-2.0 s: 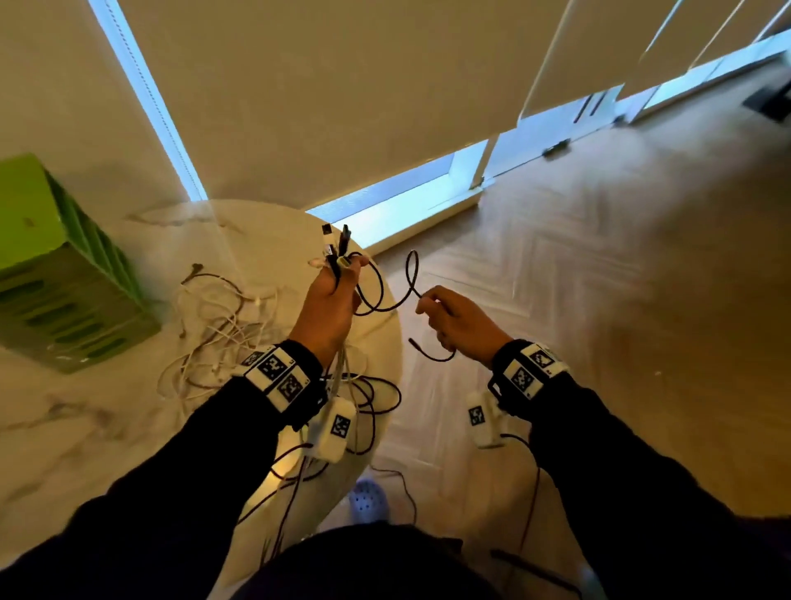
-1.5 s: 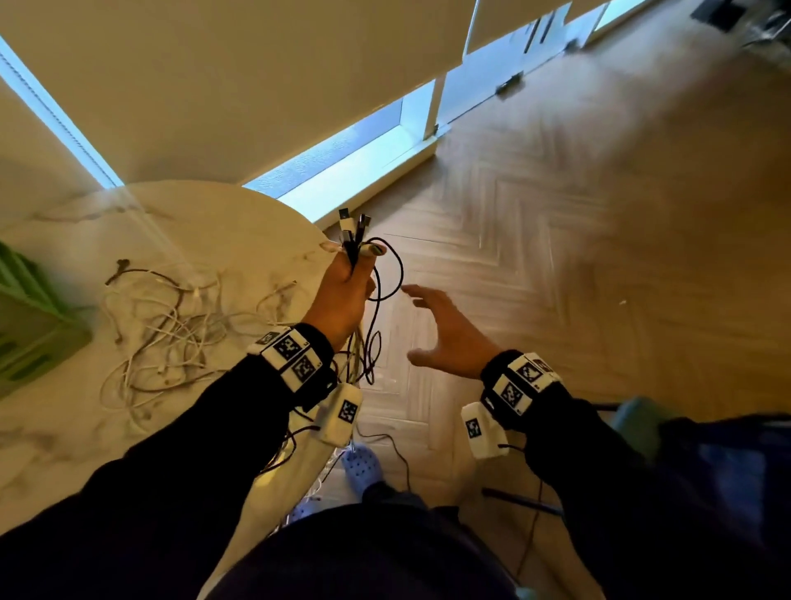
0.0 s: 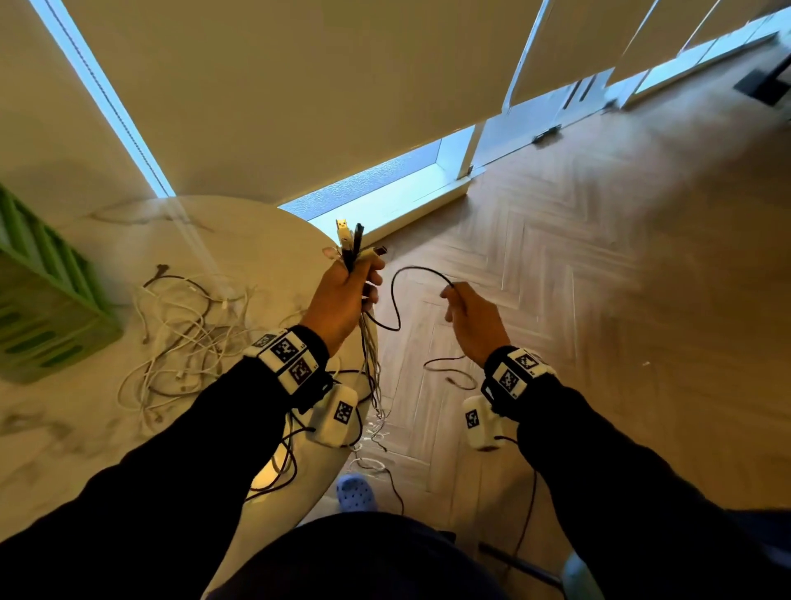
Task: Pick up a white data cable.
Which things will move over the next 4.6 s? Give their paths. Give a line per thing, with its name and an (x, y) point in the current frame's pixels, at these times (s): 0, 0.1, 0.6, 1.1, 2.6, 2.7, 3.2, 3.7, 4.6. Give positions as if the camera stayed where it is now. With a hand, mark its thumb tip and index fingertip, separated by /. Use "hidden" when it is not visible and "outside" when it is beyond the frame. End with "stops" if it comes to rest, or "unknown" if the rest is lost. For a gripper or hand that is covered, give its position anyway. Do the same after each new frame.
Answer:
bundle of data cables: (351, 257) (345, 254) (383, 276) (355, 287) (335, 270) (327, 275) (185, 221) (105, 293) (108, 391)
short black data cable: (414, 268) (416, 310) hidden hidden hidden hidden hidden hidden hidden
long black data cable: (352, 402) (352, 402) (352, 402) (352, 402) (352, 402) (352, 402) (352, 402) (352, 402) (290, 391)
left hand: (367, 255)/(384, 269) (357, 253)/(376, 265) (397, 274)/(405, 297) (394, 260)/(389, 248) (350, 246)/(337, 277) (343, 252)/(325, 275) (212, 203)/(190, 201) (145, 269)/(118, 300) (153, 367)/(116, 403)
right hand: (453, 292)/(443, 297) (447, 333)/(447, 332) (367, 321)/(356, 317) (355, 332)/(349, 344) (350, 375)/(366, 381) (370, 393)/(383, 395) (354, 405)/(352, 378) (274, 377)/(291, 417) (278, 387)/(280, 376)

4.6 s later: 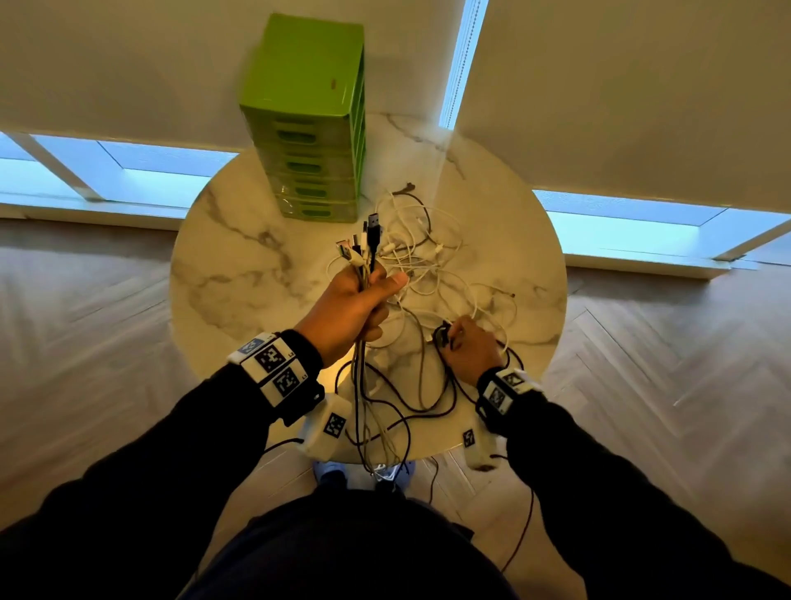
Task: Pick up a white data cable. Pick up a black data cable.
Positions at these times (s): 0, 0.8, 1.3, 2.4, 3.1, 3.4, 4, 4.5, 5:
bundle of data cables: (365, 275) (370, 275) (356, 266) (306, 212) (252, 206) (268, 213) (132, 171) (229, 219) (80, 166)
dark grey data cable: (421, 353) (421, 353) (451, 242) (340, 291) (311, 196) (285, 237) (286, 218) (258, 231) (251, 235)
long black data cable: (447, 359) (482, 339) (423, 396) stops
left hand: (400, 278)/(365, 288) (405, 282)/(368, 289) (392, 278)/(369, 276) (303, 199)/(333, 215) (260, 200)/(281, 215) (271, 201)/(301, 209) (144, 158)/(162, 155) (245, 198)/(261, 222) (97, 151)/(121, 173)
right hand: (443, 348)/(451, 341) (462, 353)/(468, 340) (465, 256)/(469, 252) (360, 305)/(360, 337) (331, 206)/(336, 235) (291, 248)/(295, 260) (357, 229)/(368, 255) (264, 235)/(262, 252) (351, 277)/(365, 303)

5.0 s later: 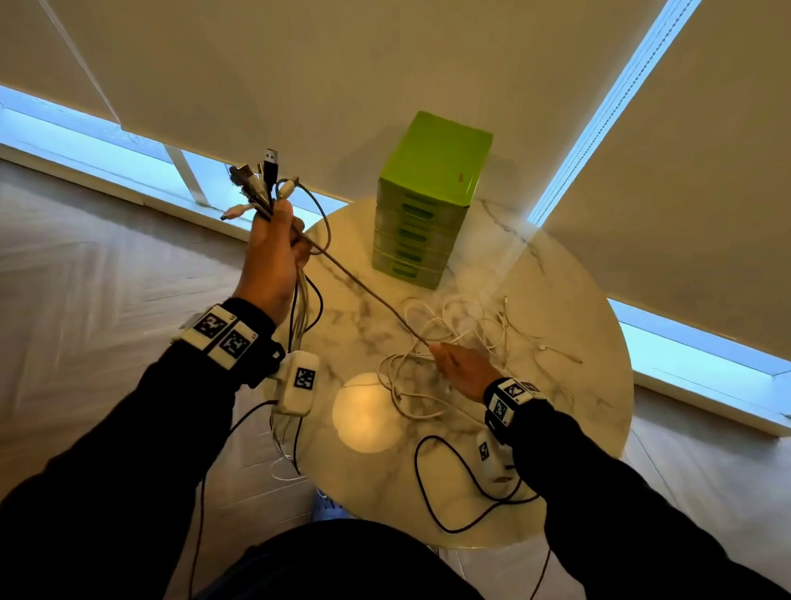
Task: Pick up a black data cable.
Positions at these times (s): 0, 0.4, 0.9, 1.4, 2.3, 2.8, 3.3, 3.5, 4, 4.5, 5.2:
bundle of data cables: (268, 210) (356, 252) (565, 339) (675, 442) (665, 400) (691, 436) (667, 343) (631, 311) (634, 394) (505, 335) (425, 310)
dark grey data cable: (371, 292) (436, 280) (605, 412) (711, 538) (723, 523) (619, 593) hidden hidden hidden hidden hidden
left hand: (283, 201)/(294, 222) (372, 251)/(389, 257) (581, 342)/(583, 365) (700, 446)/(705, 469) (680, 395)/(675, 422) (744, 433)/(715, 454) (724, 347)/(711, 379) (673, 317)/(682, 335) (667, 392)/(659, 402) (519, 325)/(533, 349) (448, 306)/(434, 320)
right hand: (430, 344)/(437, 372) (453, 334)/(452, 340) (595, 451)/(614, 455) (700, 565)/(684, 576) (718, 583)/(692, 581) (575, 488)/(562, 491) (578, 560)/(592, 594) (660, 557)/(672, 571) outside/(514, 555) (508, 448)/(505, 427) (471, 333)/(466, 326)

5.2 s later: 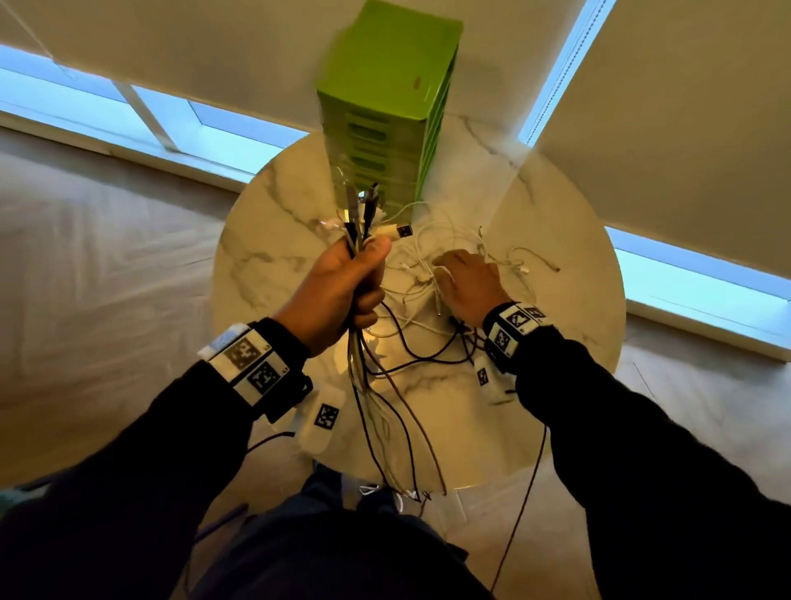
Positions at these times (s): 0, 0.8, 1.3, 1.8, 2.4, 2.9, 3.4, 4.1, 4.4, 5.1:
bundle of data cables: (357, 250) (346, 246) (360, 232) (339, 229) (294, 194) (256, 168) (304, 189) (275, 188) (247, 184) outside
white data cable: (423, 285) (450, 225) (378, 255) (375, 239) (344, 272) (377, 216) (332, 239) (332, 169) (296, 210) (65, 223)
left hand: (385, 243)/(368, 261) (375, 248)/(359, 248) (367, 227)/(380, 243) (358, 216)/(364, 218) (296, 183)/(323, 197) (286, 153)/(280, 176) (312, 175)/(335, 183) (295, 178)/(304, 193) (277, 173)/(284, 198) outside
right hand: (437, 273)/(435, 266) (462, 179)/(460, 178) (378, 263)/(376, 276) (379, 256)/(371, 271) (364, 307)/(363, 340) (423, 228)/(421, 250) (339, 252)/(342, 290) (349, 184)/(354, 204) (302, 217)/(301, 233) (111, 251)/(108, 263)

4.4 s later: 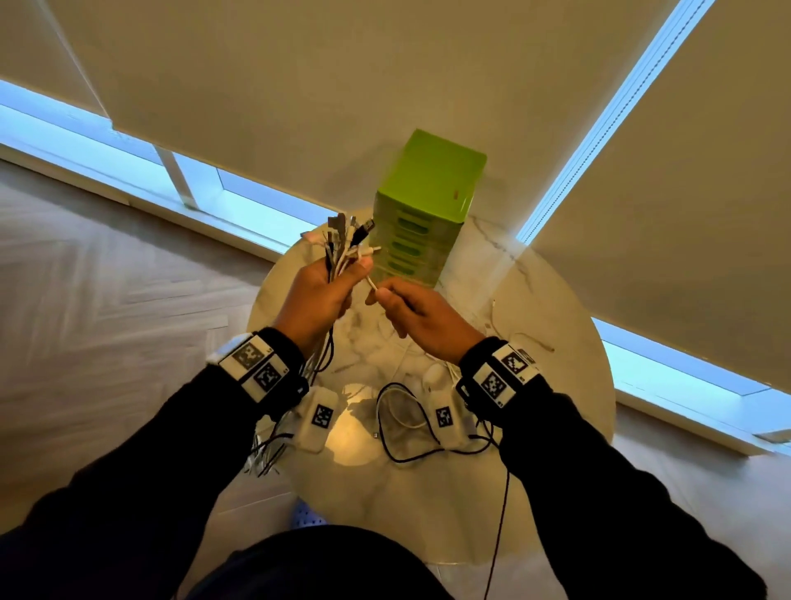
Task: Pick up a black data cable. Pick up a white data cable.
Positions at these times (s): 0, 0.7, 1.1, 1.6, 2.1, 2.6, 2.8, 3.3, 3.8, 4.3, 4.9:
bundle of data cables: (339, 264) (56, 303) (42, 349) (32, 303) (41, 299) (119, 271) (152, 273) (200, 219) (250, 216) (312, 296) (363, 288)
white data cable: (373, 287) (169, 278) (96, 399) (106, 315) (167, 349) hidden hidden hidden hidden hidden hidden
left hand: (365, 258)/(365, 276) (76, 281)/(89, 278) (58, 325)/(78, 333) (43, 282)/(73, 294) (44, 271)/(63, 258) (151, 258)/(175, 255) (176, 277)/(193, 261) (205, 304)/(190, 321) (233, 332)/(253, 313) (328, 290)/(353, 319) (383, 284)/(370, 298)
right hand: (378, 293)/(371, 305) (198, 305)/(190, 315) (115, 406)/(95, 339) (137, 326)/(136, 336) (201, 402)/(232, 374) (131, 308)/(122, 325) (154, 303)/(144, 325) (161, 245)/(169, 249) (244, 238)/(261, 247) (302, 343)/(308, 359) (352, 390)/(362, 376)

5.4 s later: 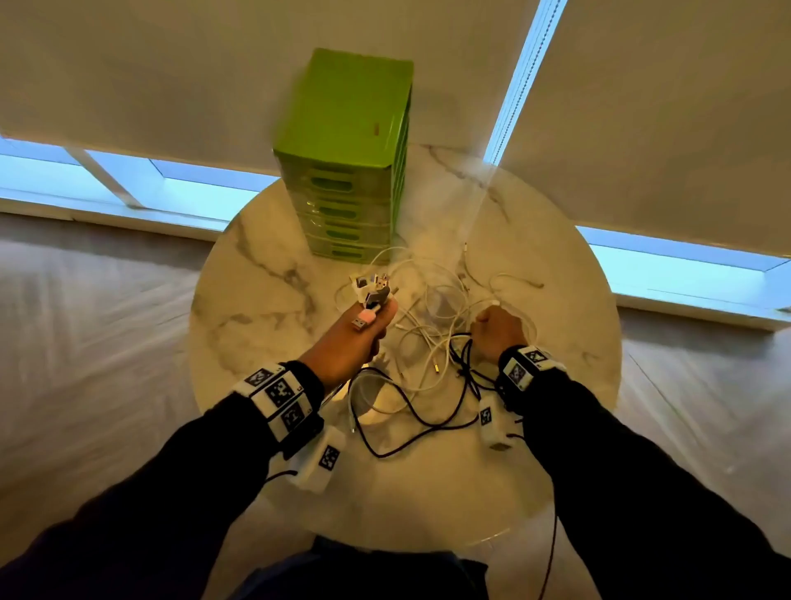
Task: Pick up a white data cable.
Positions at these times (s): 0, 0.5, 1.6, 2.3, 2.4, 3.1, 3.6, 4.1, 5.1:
bundle of data cables: (372, 303) (371, 302) (320, 308) (239, 303) (205, 293) (230, 283) (180, 222) (216, 237) (143, 230)
white data cable: (439, 315) (451, 291) (479, 229) (286, 352) (287, 356) (266, 270) (311, 319) (337, 259) (308, 291)
left hand: (392, 301)/(387, 316) (392, 303)/(388, 318) (363, 315)/(337, 319) (254, 279)/(279, 329) (214, 265)/(245, 314) (244, 261)/(281, 293) (199, 192)/(223, 238) (245, 224)/(269, 249) (181, 213)/(172, 253)
right hand: (477, 322)/(479, 325) (463, 257)/(460, 251) (491, 247)/(489, 228) (313, 358)/(326, 377) (335, 356)/(348, 390) (289, 281)/(298, 303) (358, 358)/(382, 400) (397, 266)/(405, 296) (394, 319)/(408, 339)

